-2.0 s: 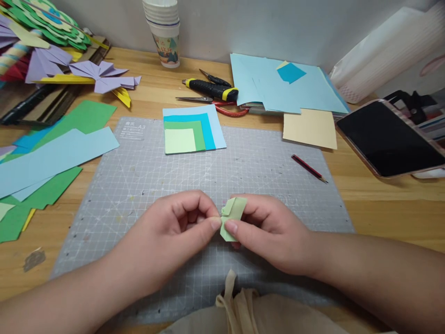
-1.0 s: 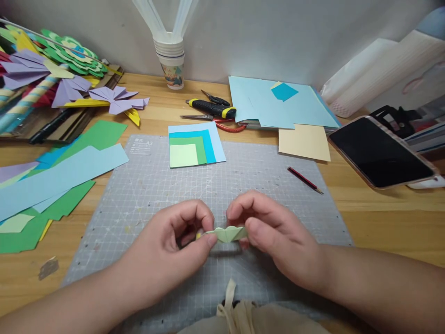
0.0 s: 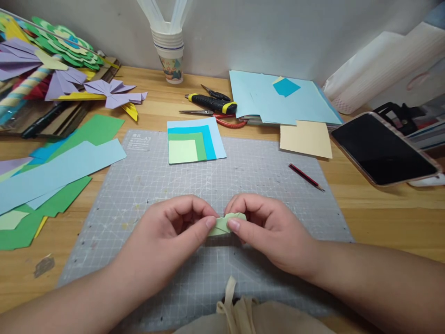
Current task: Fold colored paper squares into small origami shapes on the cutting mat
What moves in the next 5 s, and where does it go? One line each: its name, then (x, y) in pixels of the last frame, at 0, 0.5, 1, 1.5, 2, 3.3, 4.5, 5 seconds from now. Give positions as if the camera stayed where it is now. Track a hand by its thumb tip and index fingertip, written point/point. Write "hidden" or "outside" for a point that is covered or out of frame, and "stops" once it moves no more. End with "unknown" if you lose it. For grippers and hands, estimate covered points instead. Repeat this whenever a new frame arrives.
small light green folded origami paper: (224, 225) (228, 221) (230, 223) (228, 226) (228, 225) (227, 220) (227, 227) (230, 235)
left hand: (219, 219)/(216, 229) (221, 222)/(218, 226) (216, 220)/(219, 231) (214, 224)/(216, 240) (218, 220)/(215, 235) (221, 218)/(216, 226) (205, 234)/(214, 244) (209, 253)/(233, 256)
right hand: (225, 222)/(235, 231) (222, 225)/(231, 232) (222, 226)/(236, 236) (223, 232)/(235, 241) (221, 234)/(236, 238) (222, 223)/(227, 224) (231, 232)/(235, 216) (230, 224)/(233, 212)

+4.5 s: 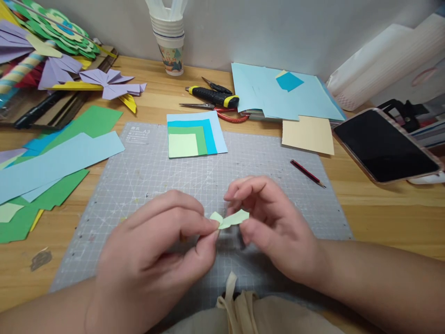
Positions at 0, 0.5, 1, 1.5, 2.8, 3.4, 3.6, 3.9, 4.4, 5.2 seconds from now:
small light green folded origami paper: (228, 221) (231, 229) (233, 220) (232, 216) (231, 220) (230, 222) (231, 218) (232, 215) (228, 213) (218, 208)
left hand: (206, 228)/(215, 238) (210, 247)/(234, 250) (227, 224)/(222, 229) (231, 227)/(224, 226) (229, 225)/(213, 238) (228, 222)/(210, 237) (231, 221)/(219, 234) (227, 220)/(217, 234) (222, 219)/(209, 229) (226, 216)/(218, 229)
right hand: (233, 226)/(237, 210) (232, 218)/(234, 206) (235, 222)/(242, 211) (226, 216)/(237, 228) (226, 222)/(239, 234) (224, 228)/(243, 239) (225, 223)/(241, 237) (226, 222)/(241, 234) (224, 226)/(240, 231) (223, 221)/(235, 225)

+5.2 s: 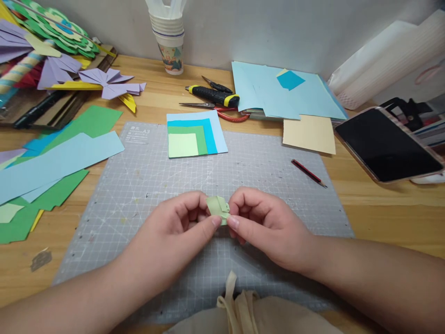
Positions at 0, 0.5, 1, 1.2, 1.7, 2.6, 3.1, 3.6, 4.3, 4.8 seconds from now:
small light green folded origami paper: (218, 209) (215, 214) (219, 217) (222, 218) (225, 224) (225, 230) (226, 239) (228, 224) (221, 208) (223, 218)
left hand: (226, 217)/(219, 230) (230, 222)/(211, 235) (229, 223)/(211, 239) (228, 223)/(216, 231) (225, 220)/(218, 229) (224, 218)/(218, 236) (232, 236)/(217, 239) (231, 223)/(216, 231) stops
right hand: (223, 222)/(235, 226) (227, 218)/(237, 223) (226, 219)/(235, 224) (225, 222)/(238, 225) (223, 223)/(234, 228) (228, 228)/(239, 231) (227, 239)/(237, 241) (228, 218)/(238, 229) (224, 227)/(238, 232) (227, 224)/(239, 228)

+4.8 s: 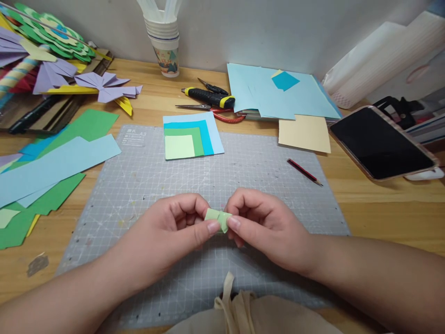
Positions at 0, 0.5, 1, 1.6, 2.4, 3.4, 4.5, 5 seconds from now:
left hand: (226, 224)/(210, 231) (224, 223)/(207, 232) (223, 221)/(211, 230) (220, 217)/(205, 229) (223, 219)/(205, 233) (223, 226)/(211, 239) stops
right hand: (222, 224)/(235, 228) (221, 220)/(228, 224) (219, 222)/(233, 223) (216, 228)/(233, 229) (216, 226)/(237, 230) (218, 232)/(236, 232) (219, 226)/(231, 233) (216, 231)/(228, 228)

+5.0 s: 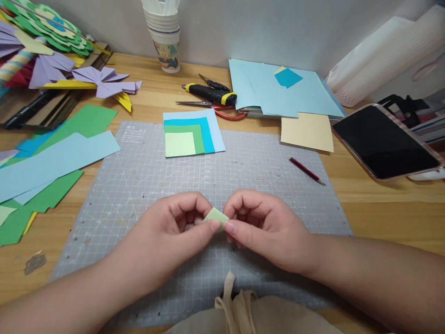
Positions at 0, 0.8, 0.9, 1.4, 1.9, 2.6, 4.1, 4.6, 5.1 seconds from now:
small light green folded origami paper: (216, 217) (222, 231) (221, 224) (219, 218) (218, 213) (221, 224) (228, 211) stops
left hand: (224, 223)/(214, 234) (207, 223)/(221, 228) (212, 222)/(216, 229) (230, 220)/(210, 233) (227, 217)/(211, 236) (232, 229)/(217, 241) (223, 220)/(220, 227) (224, 225)/(224, 230) (227, 227)/(223, 231)
right hand: (217, 230)/(229, 227) (224, 216)/(238, 230) (226, 211)/(232, 226) (226, 207)/(234, 223) (227, 209)/(234, 225) (220, 229)/(232, 229) (227, 215)/(232, 228) (226, 218)/(233, 228) (228, 220)/(245, 233)

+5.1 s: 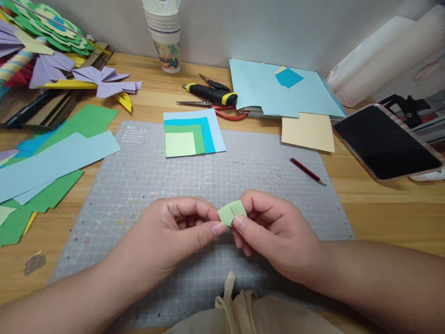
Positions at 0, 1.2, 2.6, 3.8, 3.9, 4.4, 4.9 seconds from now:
small light green folded origami paper: (232, 212) (228, 216) (224, 217) (215, 221) (214, 221) (215, 223) (218, 223)
left hand: (228, 228)/(223, 231) (226, 227)/(220, 209) (217, 230)/(225, 242) (224, 228)/(218, 237) (224, 227)/(217, 235) (225, 231)/(219, 235) (224, 227)/(218, 238)
right hand: (229, 220)/(245, 234) (226, 222)/(236, 232) (224, 226)/(232, 232) (221, 229)/(229, 234) (221, 229)/(228, 235) (217, 237)/(228, 235) (219, 234)/(229, 236)

